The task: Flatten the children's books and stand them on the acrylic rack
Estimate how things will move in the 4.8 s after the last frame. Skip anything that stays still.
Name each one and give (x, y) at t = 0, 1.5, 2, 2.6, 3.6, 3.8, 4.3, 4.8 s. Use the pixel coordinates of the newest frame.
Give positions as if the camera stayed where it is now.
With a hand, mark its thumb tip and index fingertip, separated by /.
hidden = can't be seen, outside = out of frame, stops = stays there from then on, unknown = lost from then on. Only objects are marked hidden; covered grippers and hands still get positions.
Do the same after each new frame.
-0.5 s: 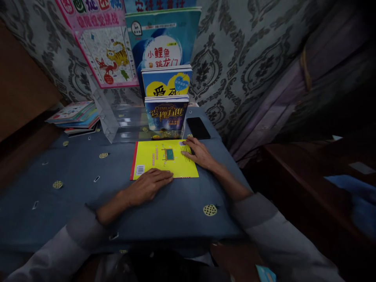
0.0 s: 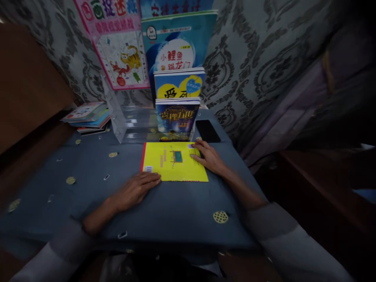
yellow math workbook: (173, 161) (173, 159) (178, 163) (176, 165) (171, 183) stops
left hand: (151, 187)/(164, 182) (162, 176)/(169, 169) (159, 181)/(164, 180) (152, 174)/(160, 169) (153, 160)/(154, 155) (158, 158)/(161, 154) (178, 157)/(188, 151) (180, 158)/(189, 152)
right hand: (192, 155)/(190, 146) (193, 154)/(190, 146) (203, 168)/(196, 159) (201, 162)/(196, 161) (188, 174)/(182, 170) stops

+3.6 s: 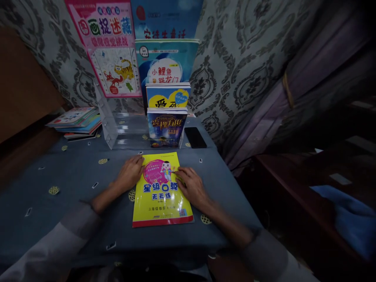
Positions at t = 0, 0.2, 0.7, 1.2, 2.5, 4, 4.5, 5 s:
yellow math workbook: (161, 188) (161, 188) (161, 188) (160, 186) (161, 187) (166, 182) (172, 180) (172, 178)
left hand: (143, 166)/(145, 160) (148, 164)/(151, 159) (168, 163)/(178, 157) (170, 163)/(178, 157) (180, 225)/(193, 224) (154, 180)/(157, 168) (173, 216)/(178, 190) (172, 213)/(178, 192)
right hand: (177, 178)/(172, 175) (177, 178)/(171, 175) (178, 179)/(171, 174) (177, 180)/(173, 175) (192, 214)/(184, 207) (175, 163)/(173, 155) (178, 162)/(176, 154) (178, 159)/(177, 152)

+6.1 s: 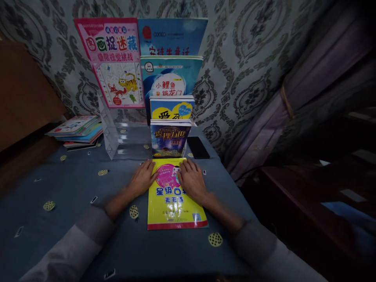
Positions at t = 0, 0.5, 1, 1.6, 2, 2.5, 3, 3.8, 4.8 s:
left hand: (158, 172)/(156, 164) (155, 172)/(156, 164) (156, 172)/(156, 164) (155, 172)/(155, 163) (153, 171)/(156, 164) (153, 170)/(157, 164) (173, 169)/(179, 165) (180, 167)/(188, 162) (180, 167)/(188, 163)
right hand: (178, 171)/(177, 163) (161, 173)/(161, 161) (176, 172)/(177, 161) (174, 176)/(174, 165) (165, 189)/(161, 176) (178, 177)/(176, 166) (183, 175)/(180, 168) (190, 187)/(183, 179) (212, 242)/(201, 230)

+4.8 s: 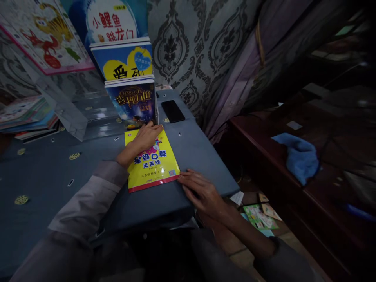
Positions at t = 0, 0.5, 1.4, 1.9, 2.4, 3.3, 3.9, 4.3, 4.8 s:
yellow math workbook: (150, 157) (150, 156) (149, 157) (148, 157) (149, 157) (137, 161) (137, 157) stops
left hand: (155, 134)/(164, 129) (164, 155)/(174, 150) (149, 201)/(164, 187) (126, 206)/(146, 190) (127, 197)/(143, 191) (134, 167)/(134, 166) (168, 160)/(164, 157) (167, 159)/(165, 158) (167, 156)/(167, 159)
right hand: (184, 186)/(174, 180) (185, 186)/(175, 182) (184, 187)/(174, 182) (185, 186)/(176, 183) (183, 181)/(177, 183) (134, 217)/(129, 216) (180, 135)/(175, 140) (179, 136)/(172, 145) (179, 136)/(171, 145)

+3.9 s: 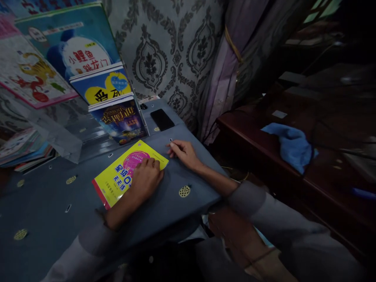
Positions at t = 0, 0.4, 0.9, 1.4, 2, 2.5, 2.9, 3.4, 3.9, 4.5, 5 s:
yellow math workbook: (130, 172) (131, 170) (130, 170) (130, 171) (130, 171) (128, 176) (127, 177) (130, 176) (128, 176) (126, 185) (123, 181)
left hand: (161, 169)/(157, 167) (160, 169)/(158, 168) (159, 166)/(160, 169) (158, 166)/(160, 170) (159, 167)/(160, 170) (164, 174)/(171, 167) (167, 186)/(179, 189) (119, 192)/(127, 187) (119, 220)/(122, 204) (120, 237)/(132, 222) (147, 208)/(150, 203)
right hand: (167, 143)/(164, 149) (166, 145)/(162, 154) (165, 145)/(161, 154) (165, 146)/(162, 154) (164, 150)/(165, 160) (162, 158)/(164, 163) (162, 165)/(163, 166) (163, 166)/(163, 168) (160, 163)/(158, 164) (156, 167)/(153, 169) (144, 165)/(138, 160)

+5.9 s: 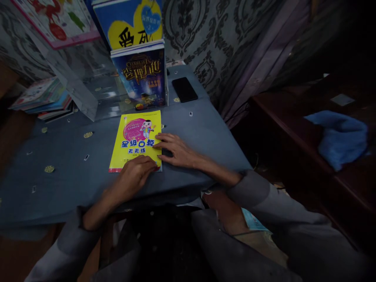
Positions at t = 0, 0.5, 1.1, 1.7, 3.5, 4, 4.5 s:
yellow math workbook: (137, 142) (139, 143) (138, 144) (137, 132) outside outside outside
left hand: (155, 165)/(160, 169) (128, 148)/(127, 139) (124, 136)/(126, 134) (106, 130)/(117, 122) outside outside outside
right hand: (157, 156)/(152, 147) (156, 175)/(150, 147) (158, 166)/(155, 143) (162, 113)/(160, 121) unknown

